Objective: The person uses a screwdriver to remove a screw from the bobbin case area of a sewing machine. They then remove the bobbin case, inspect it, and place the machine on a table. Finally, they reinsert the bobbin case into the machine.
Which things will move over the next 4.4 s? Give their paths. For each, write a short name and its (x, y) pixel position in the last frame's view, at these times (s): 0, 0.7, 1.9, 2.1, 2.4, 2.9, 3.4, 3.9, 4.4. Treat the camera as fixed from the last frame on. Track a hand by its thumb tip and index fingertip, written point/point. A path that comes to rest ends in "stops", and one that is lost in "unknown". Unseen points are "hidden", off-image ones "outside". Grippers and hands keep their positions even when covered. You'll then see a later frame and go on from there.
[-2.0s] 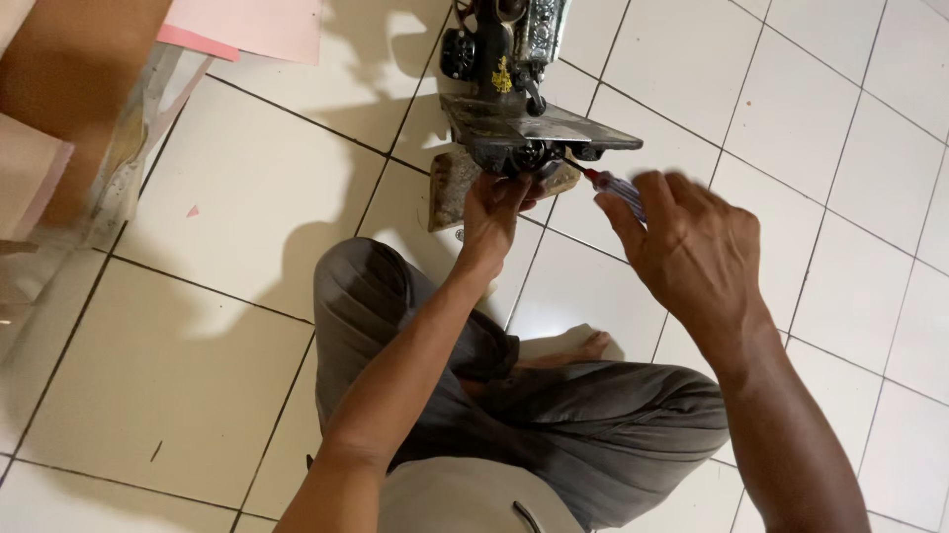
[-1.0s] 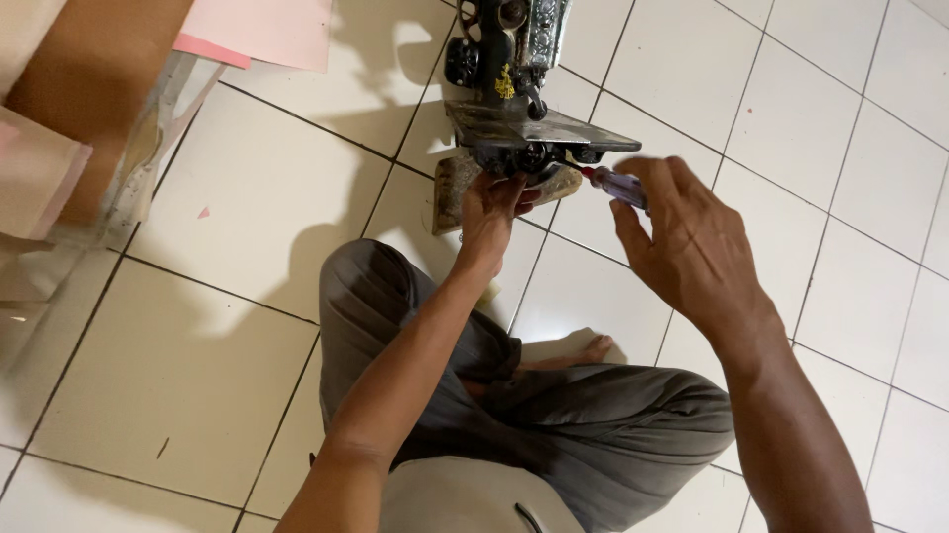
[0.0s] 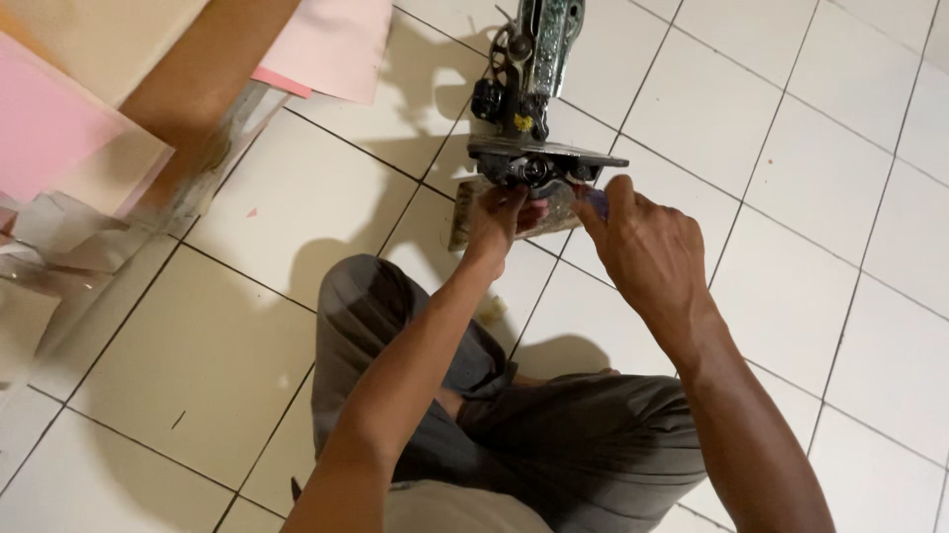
screwdriver with clear purple handle and red collar: (586, 195) (552, 153) (494, 115) (492, 118) (481, 106) (493, 115) (485, 108) (481, 97) (480, 95)
left hand: (526, 175)/(537, 182) (503, 119)/(514, 131) (486, 120)/(493, 128) (483, 120)/(489, 123) (479, 118)/(487, 123) (479, 121)/(485, 124) (478, 126)/(483, 129) (476, 117)/(483, 122) (478, 113)/(484, 117)
right hand: (587, 211)/(616, 211) (566, 179)/(575, 147) (504, 136)/(516, 115) (494, 141)/(519, 127) (481, 122)/(499, 110) (495, 136)/(516, 113) (485, 129)/(508, 107) (483, 114)/(505, 101) (479, 109)/(495, 99)

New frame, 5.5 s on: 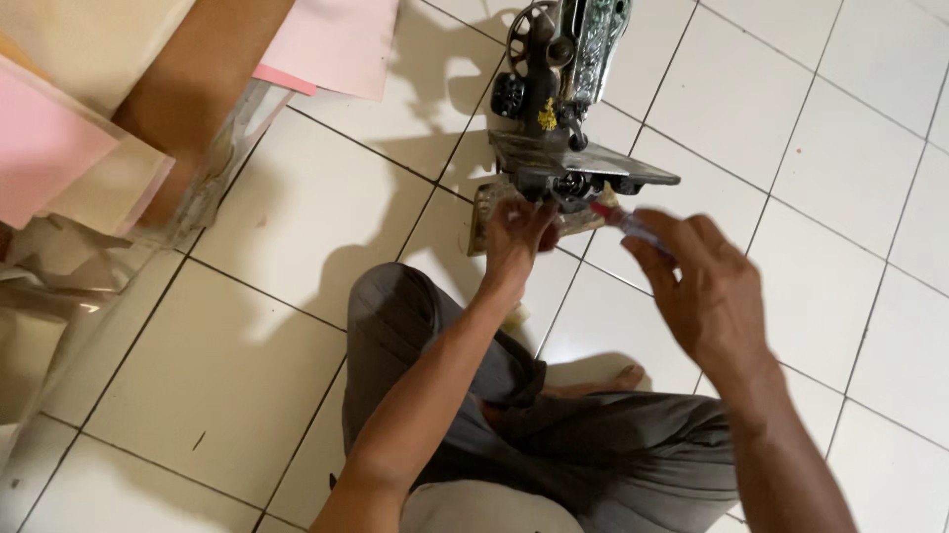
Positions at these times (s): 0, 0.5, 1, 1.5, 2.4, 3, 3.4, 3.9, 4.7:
screwdriver with clear purple handle and red collar: (617, 218) (609, 230) (597, 222) (578, 212) (579, 205) (598, 241) (589, 227) (583, 224) (564, 210)
left hand: (555, 200)/(546, 204) (587, 208)/(597, 215) (578, 204)/(584, 212) (560, 197)/(575, 205) (571, 222)/(566, 189) (585, 229)/(598, 224) (573, 213)/(589, 210) (568, 211)/(583, 208) (549, 194)/(565, 207)
right hand: (635, 241)/(640, 218) (616, 258)/(627, 225) (603, 250)/(620, 217) (588, 240)/(595, 212) (582, 221)/(594, 197) (613, 286)/(626, 249) (596, 267)/(612, 228) (591, 263)/(605, 223) (563, 233)/(575, 208)

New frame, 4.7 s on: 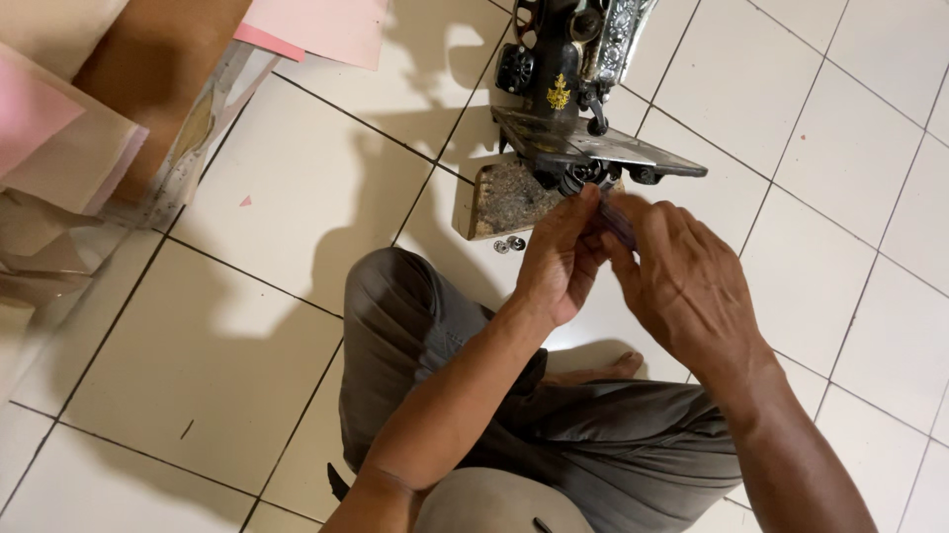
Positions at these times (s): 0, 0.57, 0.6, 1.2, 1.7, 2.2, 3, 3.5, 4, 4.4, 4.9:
screwdriver with clear purple handle and red collar: (608, 212) (603, 194) (604, 194) (606, 201) (682, 296) (694, 313) (709, 281) (702, 222) (693, 220) (684, 211) (672, 200)
left hand: (588, 192)/(604, 207) (580, 202)/(608, 211) (583, 202)/(608, 204) (578, 195)/(599, 210) (577, 191)/(581, 199) (605, 191)/(610, 199) (621, 191)/(622, 192) (618, 186)/(618, 191) (614, 186)/(616, 196) (608, 185)/(617, 192) (605, 183)/(609, 188)
right hand: (610, 239)/(624, 212) (610, 217)/(636, 203) (613, 216)/(632, 197) (602, 227)/(621, 186) (701, 314)/(716, 305) (714, 329)/(723, 321) (731, 308)/(747, 293) (710, 255)/(738, 234) (703, 251)/(731, 230) (686, 242)/(707, 220) (673, 220)/(699, 213)

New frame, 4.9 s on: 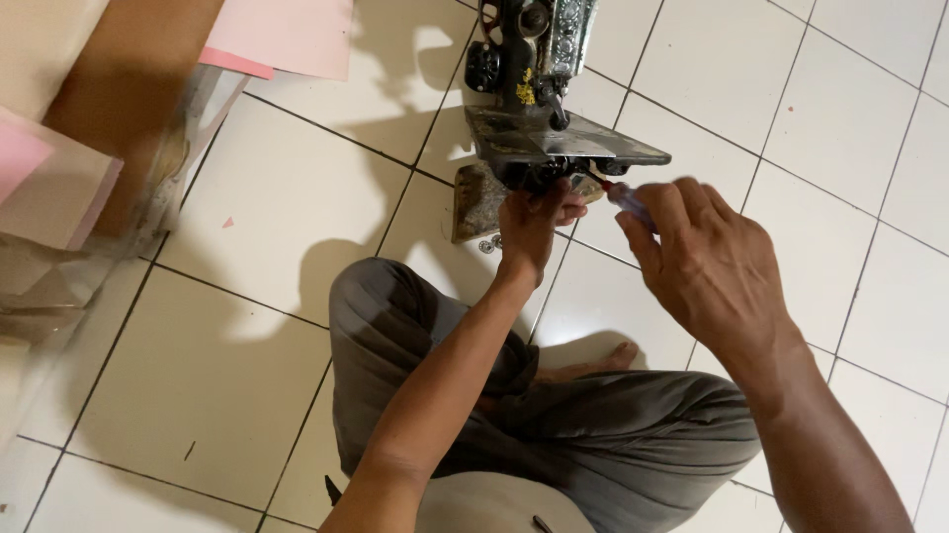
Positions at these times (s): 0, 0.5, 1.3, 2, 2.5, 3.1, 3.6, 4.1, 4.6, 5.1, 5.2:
screwdriver with clear purple handle and red collar: (620, 194) (614, 188) (592, 228) (567, 204) (568, 177) (563, 196) (553, 201) (566, 244) (563, 233) (557, 229) (555, 225)
left hand: (564, 179)/(571, 183) (540, 181)/(554, 180) (560, 200)/(575, 203) (535, 186)/(557, 185) (532, 210)/(542, 166) (571, 208)/(576, 175) (554, 218)/(561, 168) (535, 203)/(552, 208) (536, 196)/(553, 203) (531, 192)/(547, 200) (529, 190)/(545, 198)
right hand: (623, 215)/(649, 205) (618, 216)/(641, 178) (607, 277)/(617, 240) (587, 247)/(587, 212) (588, 209)/(599, 177) (579, 223)/(592, 193) (578, 227)/(580, 197) (577, 300)/(592, 260) (576, 282)/(593, 245) (571, 280)/(584, 239) (569, 280)/(582, 235)

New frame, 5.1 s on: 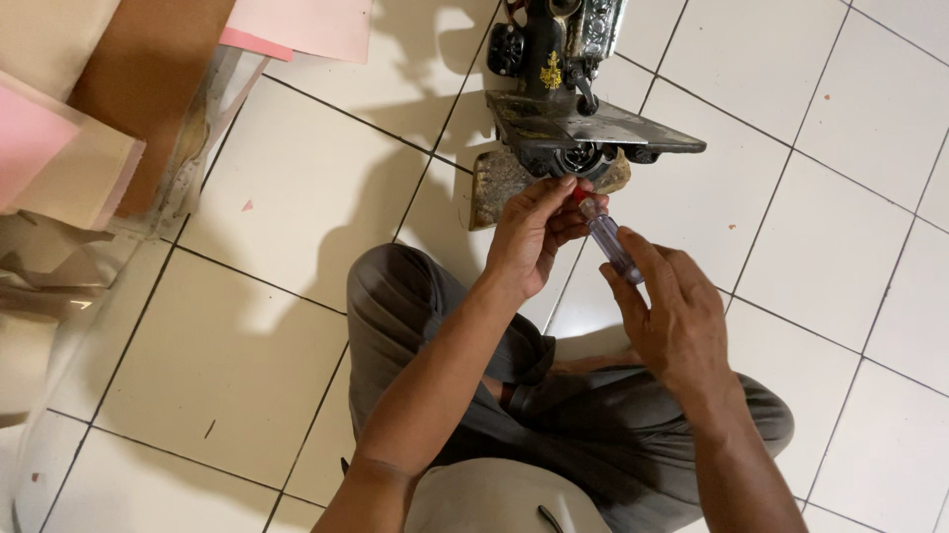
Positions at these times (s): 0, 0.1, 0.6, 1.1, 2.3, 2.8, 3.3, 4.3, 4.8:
screwdriver with clear purple handle and red collar: (595, 218) (593, 214) (588, 208) (585, 192) (573, 179) (576, 173) (555, 170) (546, 149) (542, 140)
left hand: (568, 180)/(583, 188) (566, 178)/(581, 187) (562, 176)/(579, 184) (558, 175)/(573, 179) (550, 169)/(577, 182) (533, 189)/(526, 177) (546, 173)/(544, 182) (543, 180)/(547, 179) (531, 151)/(523, 166)
right hand: (607, 270)/(625, 228) (606, 270)/(623, 224) (603, 265)/(620, 220) (581, 231)/(609, 191) (580, 206)/(606, 179) (575, 200)/(618, 169) (573, 172)/(584, 165) (578, 172)/(574, 152) (538, 151)/(561, 157)

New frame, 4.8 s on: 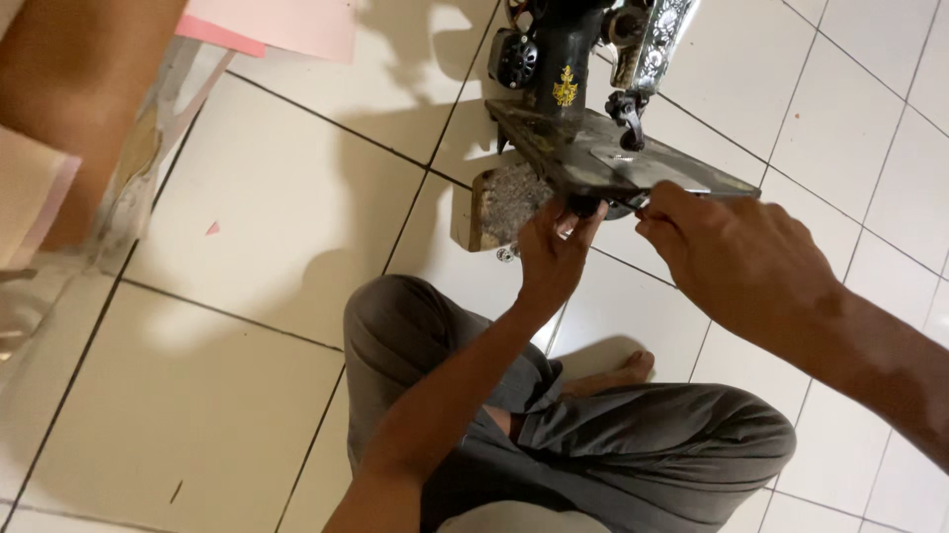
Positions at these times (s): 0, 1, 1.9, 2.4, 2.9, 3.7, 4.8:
screwdriver with clear purple handle and red collar: (644, 212) hidden (734, 308) (753, 285) (747, 265) (732, 279) (644, 294)
left hand: (599, 206)/(587, 220) (618, 222)/(609, 229) (621, 247)/(610, 229) (646, 231)/(649, 225) (632, 229)/(619, 220) (619, 241)/(611, 230) (577, 247)/(556, 206)
right hand: (645, 226)/(662, 230) (709, 266)/(675, 227) (731, 321)/(728, 290) (758, 305)/(755, 273) (765, 297)/(753, 264) (736, 308)/(722, 271) (652, 310)/(658, 313)

